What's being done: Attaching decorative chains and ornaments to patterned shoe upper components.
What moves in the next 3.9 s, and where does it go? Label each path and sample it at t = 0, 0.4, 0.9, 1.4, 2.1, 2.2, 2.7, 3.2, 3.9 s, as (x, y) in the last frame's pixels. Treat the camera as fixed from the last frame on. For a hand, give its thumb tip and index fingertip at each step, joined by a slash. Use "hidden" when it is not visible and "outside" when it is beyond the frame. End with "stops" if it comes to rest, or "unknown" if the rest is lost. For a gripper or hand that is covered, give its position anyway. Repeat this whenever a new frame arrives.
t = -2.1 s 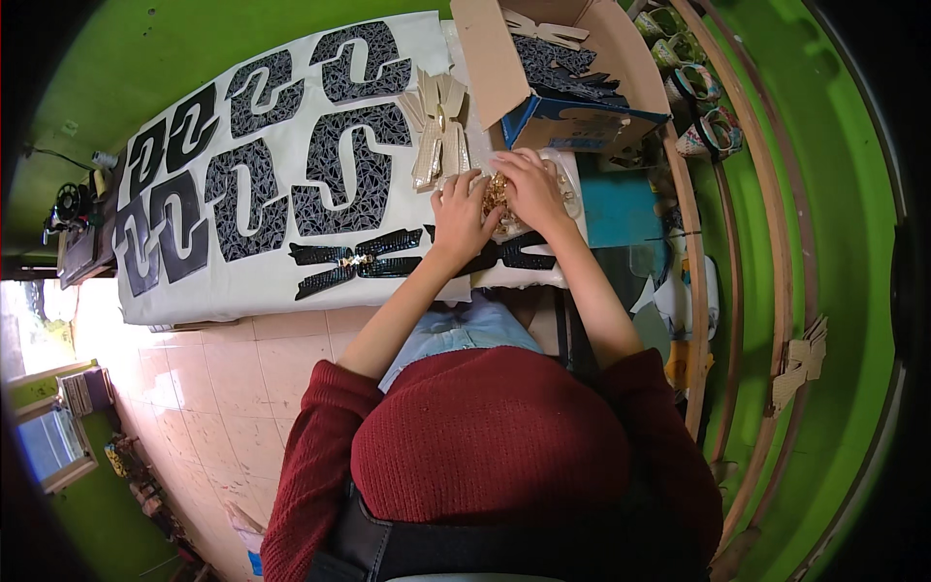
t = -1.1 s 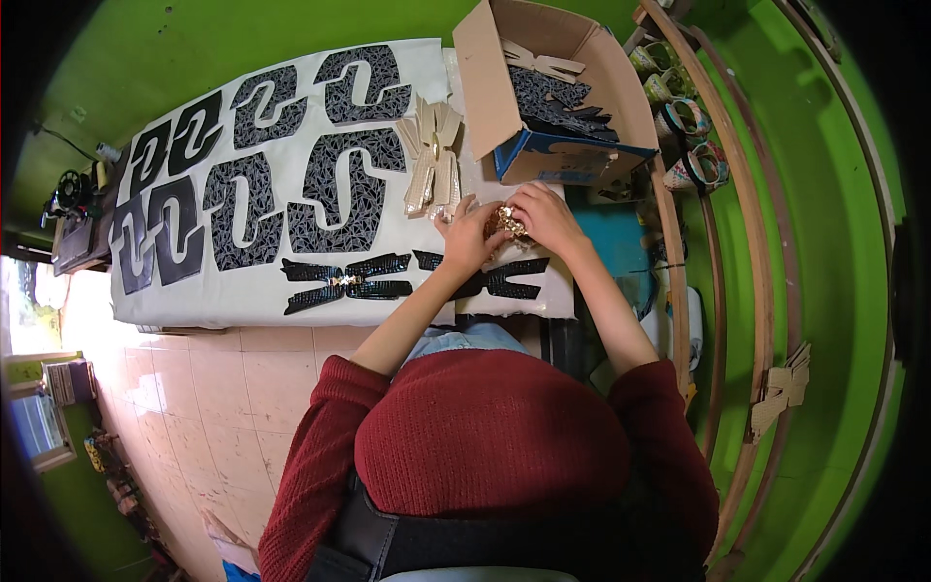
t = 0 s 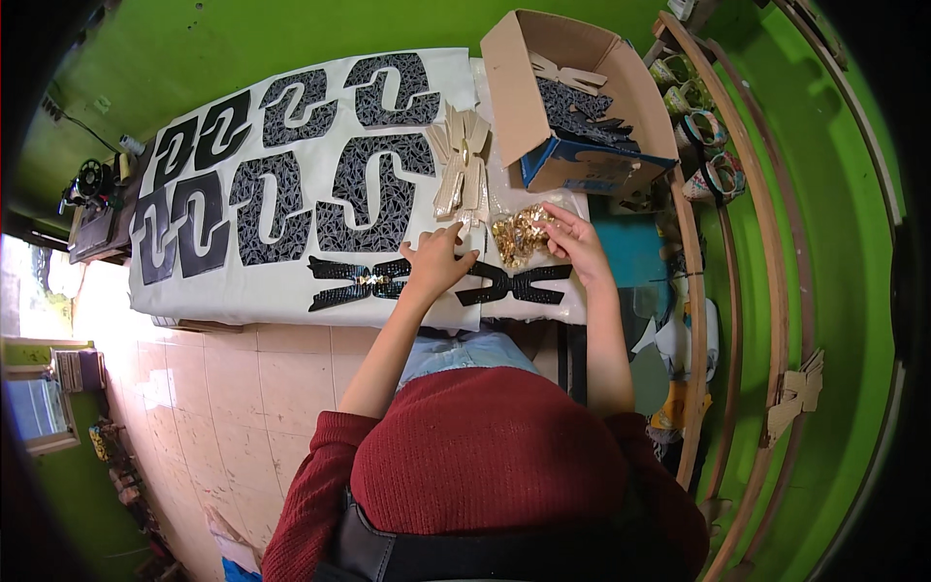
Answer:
small gold chain ornament: hidden hidden (556, 233) (553, 267) (519, 297) (518, 297) (516, 295) (517, 299) (496, 286)
left hand: (476, 256)/(462, 224) (522, 235)/(527, 211) (534, 243)/(552, 224) (530, 235)/(532, 212) (483, 305)/(493, 287) (480, 308)/(490, 292) stops
right hand: (546, 225)/(542, 205) (543, 241)/(541, 205) (553, 244)/(553, 208) (549, 271)/(546, 261) (524, 304)/(522, 290) (524, 302)/(522, 289) (528, 303)/(525, 294) (526, 311)/(522, 302) (508, 291)/(502, 283)

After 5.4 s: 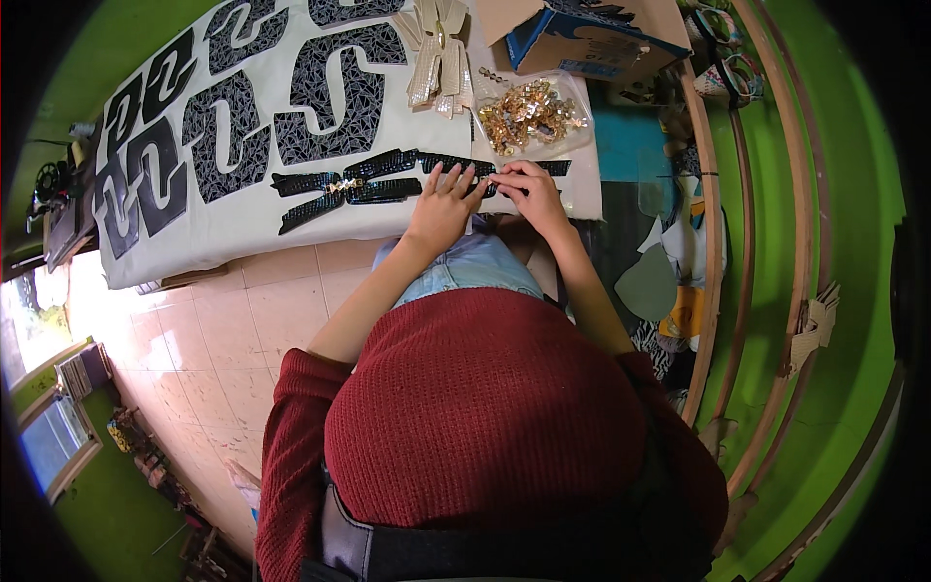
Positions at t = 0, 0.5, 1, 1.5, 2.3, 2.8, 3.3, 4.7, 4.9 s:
left hand: (463, 206)/(485, 180) (467, 204)/(485, 179) (463, 206)/(484, 179) (467, 206)/(485, 180) (472, 204)/(483, 180) (458, 210)/(484, 179) (459, 210)/(484, 178) (490, 186)/(478, 169) (491, 185)/(481, 167)
right hand: (501, 186)/(495, 175) (521, 185)/(516, 168) (516, 182)/(512, 172) (518, 182)/(514, 172) (538, 178)/(529, 161) (508, 183)/(509, 173) (499, 182)/(509, 173) (504, 181)/(535, 162) (503, 183)/(537, 161)

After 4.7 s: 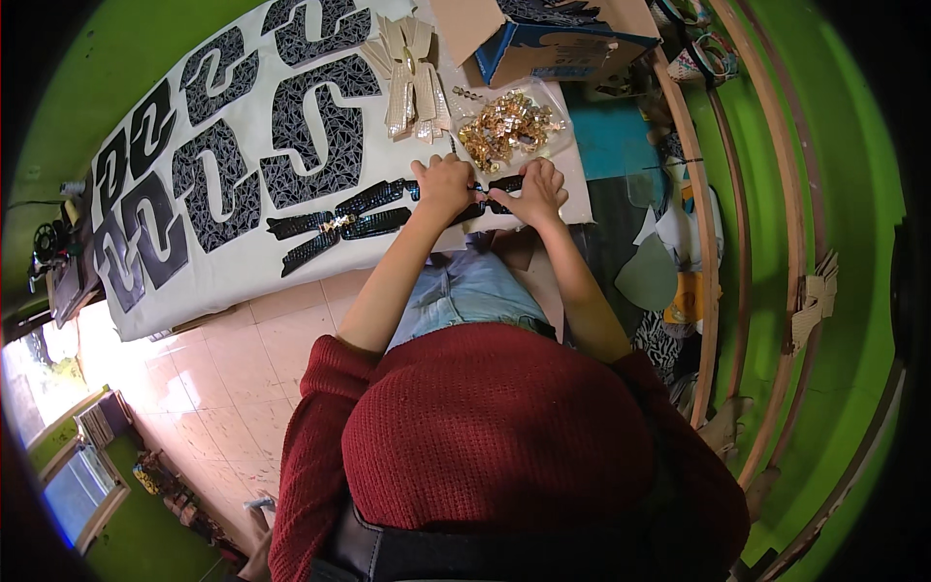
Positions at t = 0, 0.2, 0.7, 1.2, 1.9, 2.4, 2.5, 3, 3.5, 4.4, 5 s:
black sequined X-shaped shoe upper: (482, 196) (486, 198) (481, 198) (490, 201) (486, 212) (326, 226) stops
small gold chain ornament: (480, 195) (486, 198) (480, 196) (488, 202) (482, 213) (324, 224) stops
left hand: (480, 202)/(467, 186) (481, 201)/(469, 185) (480, 202)/(464, 188) (489, 206)/(477, 178) (432, 200)/(419, 185) (282, 219)/(279, 224) (287, 217)/(283, 222) (295, 219)/(287, 221) (324, 242)/(298, 202) (314, 275)/(266, 226) (332, 258)/(300, 235)
right hand: (493, 195)/(522, 172) (493, 197)/(524, 171) (491, 198)/(518, 173) (498, 199)/(522, 177) (528, 199)/(527, 190) (366, 186)/(359, 182) (366, 188)/(358, 185) (371, 187)/(367, 186) (386, 189)/(373, 169) (391, 235)/(367, 180) (405, 231)/(394, 193)

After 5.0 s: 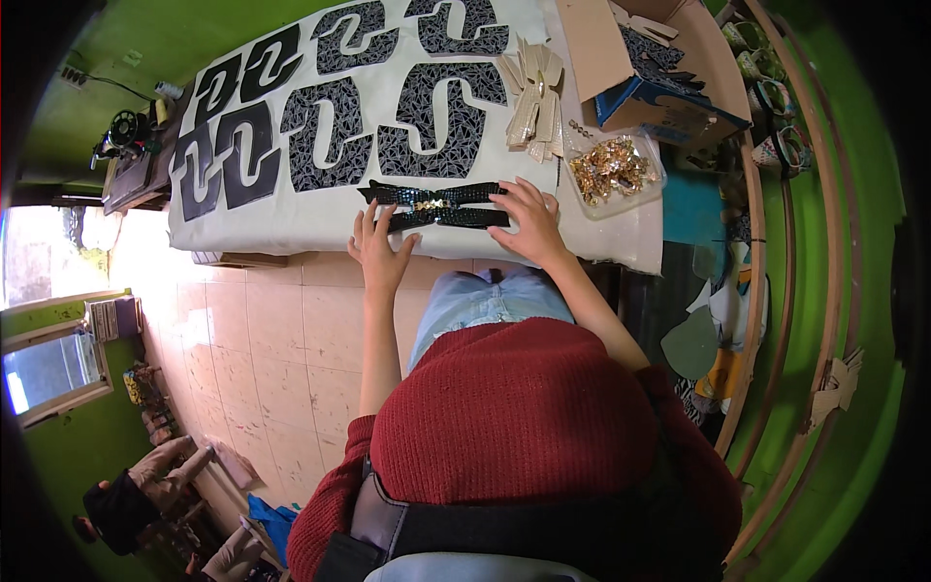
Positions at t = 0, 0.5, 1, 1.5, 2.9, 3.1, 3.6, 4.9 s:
black sequined X-shaped shoe upper: hidden hidden hidden hidden (639, 58) (669, 44) (702, 28) (595, 239)
left hand: (416, 238)/(394, 207) (489, 238)/(494, 222) (633, 159)/(647, 129) (644, 144)/(655, 99) (652, 137)/(658, 106) (653, 123)/(658, 92) (661, 47)/(596, 1) (580, 241)/(568, 222)
right hand: (493, 235)/(493, 197) (586, 206)/(583, 196) (652, 137)/(651, 125) (674, 126)/(668, 103) (636, 67)/(630, 62) (678, 31)/(670, 32) (733, 37)/(718, 30) (623, 253)/(623, 246)

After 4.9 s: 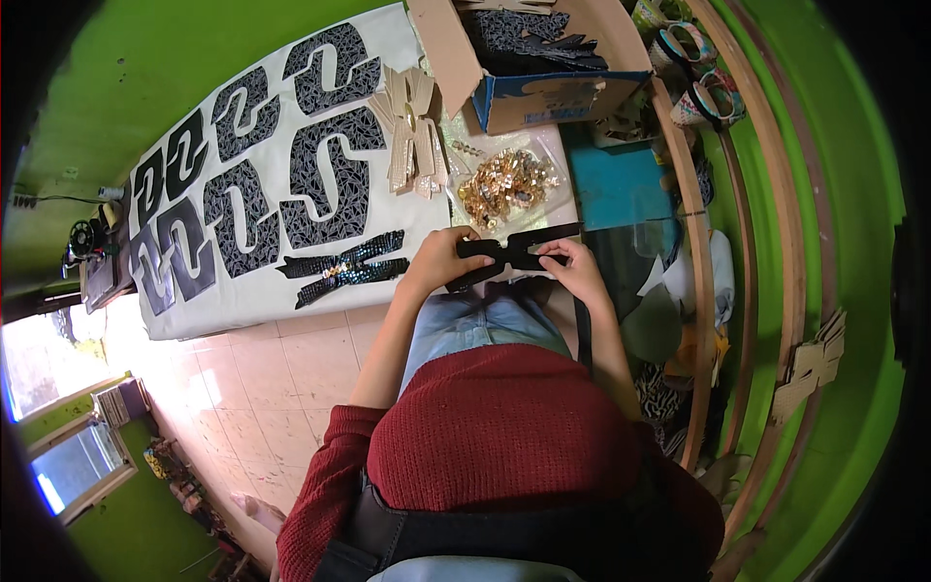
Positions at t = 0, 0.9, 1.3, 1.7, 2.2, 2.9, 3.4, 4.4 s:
small gold chain ornament: (468, 148) (468, 148) (468, 148) (468, 148) hidden hidden (475, 228) (507, 239)
left hand: (488, 263)/(475, 246) (462, 249)/(464, 229) (485, 260)/(477, 229) (491, 261)/(477, 227) (474, 251)/(465, 225) (436, 251)/(439, 233) (463, 216)/(486, 228) (476, 262)/(481, 243)
right hand: (541, 261)/(541, 253) (536, 246)/(547, 247) (529, 250)/(530, 232) (539, 240)/(540, 231) (468, 151)/(461, 149) (459, 135)/(459, 135) (490, 227)/(482, 219) (512, 237)/(513, 235)

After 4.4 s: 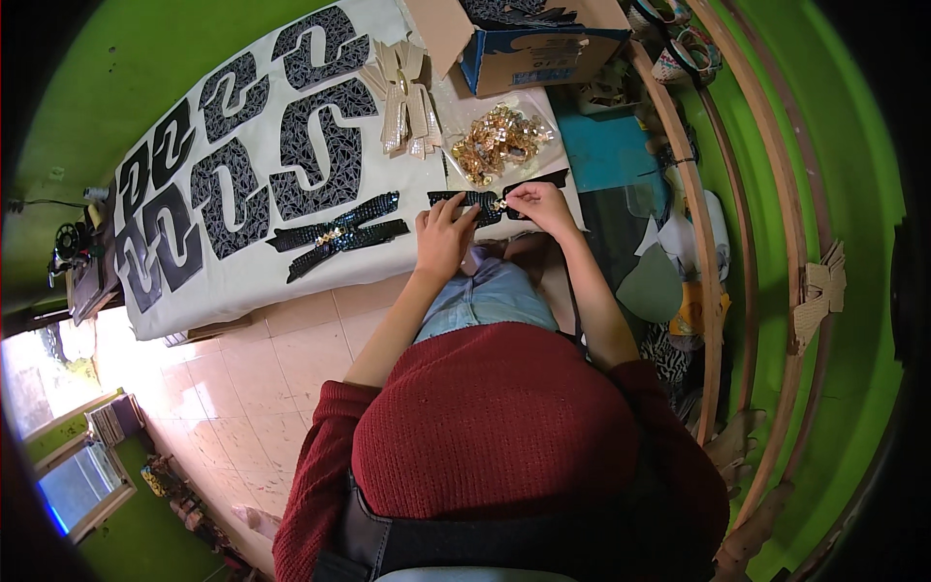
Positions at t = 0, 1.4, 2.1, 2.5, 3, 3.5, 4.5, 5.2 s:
left hand: (473, 226)/(477, 207) (469, 230)/(483, 198) (473, 238)/(497, 206) (472, 239)/(498, 207) unknown
right hand: (507, 200)/(507, 199) (503, 201)/(505, 199) (529, 201)/(525, 187) (522, 207)/(518, 192) stops

